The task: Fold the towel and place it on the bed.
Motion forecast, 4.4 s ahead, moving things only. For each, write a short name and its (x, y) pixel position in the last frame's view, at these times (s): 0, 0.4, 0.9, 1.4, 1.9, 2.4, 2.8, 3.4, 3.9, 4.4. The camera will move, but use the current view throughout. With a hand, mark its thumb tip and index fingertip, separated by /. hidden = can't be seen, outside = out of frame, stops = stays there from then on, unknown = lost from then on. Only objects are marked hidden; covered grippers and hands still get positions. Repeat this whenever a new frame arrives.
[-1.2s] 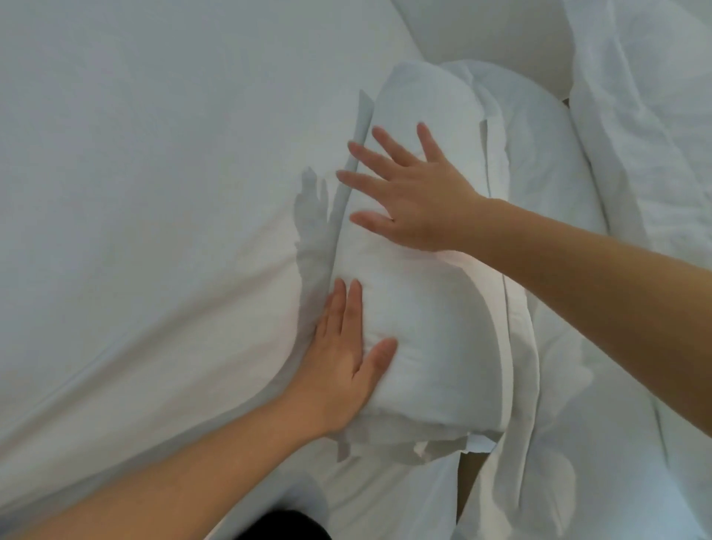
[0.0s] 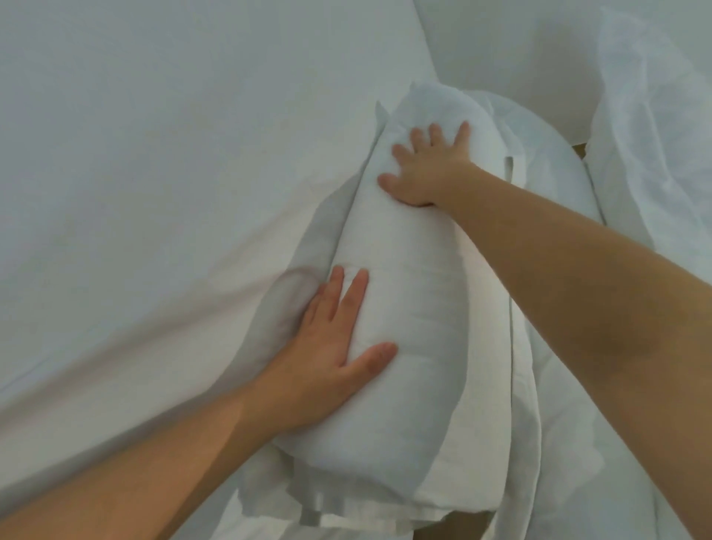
folded white towel: (417, 289) (417, 279) (413, 285) (425, 286) (424, 263) (428, 275) (434, 282) (438, 297) (470, 336) (448, 317)
left hand: (395, 351)/(369, 268) (394, 344)/(372, 263) (393, 345)/(373, 267) (390, 345)/(374, 269) (390, 342)/(368, 265) (391, 357)/(373, 282) (382, 362)/(347, 286) (358, 379)/(346, 318) (355, 433)/(359, 362) (394, 350)/(381, 294)
right hand: (382, 166)/(398, 129) (390, 141)/(404, 105) (398, 132)/(409, 99) (390, 154)/(405, 126) (370, 169)/(380, 138) (374, 212)/(381, 173) (378, 294)/(370, 241) (391, 406)/(388, 332) (401, 451)/(431, 380) (461, 412)/(500, 373)

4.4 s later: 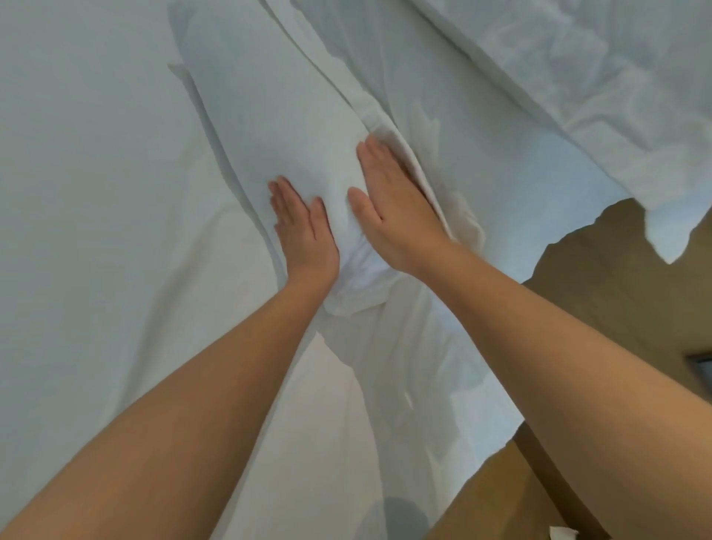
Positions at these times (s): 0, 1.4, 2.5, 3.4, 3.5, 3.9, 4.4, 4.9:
folded white towel: (306, 150) (311, 172) (314, 155) (321, 160) (322, 161) (321, 149) (313, 152) (316, 158)
left hand: (310, 201)/(276, 183) (282, 164)/(254, 144) (338, 141)/(308, 109) (317, 241)/(299, 211) (306, 234)/(289, 210) (313, 212)/(279, 203) (325, 214)/(282, 210) (312, 169)/(262, 174)
right hand: (354, 187)/(367, 144) (314, 134)/(305, 82) (472, 106)/(450, 12) (390, 299)/(425, 278) (409, 288)/(441, 283) (368, 248)/(394, 259) (361, 247)/(388, 257) (367, 258)/(393, 256)

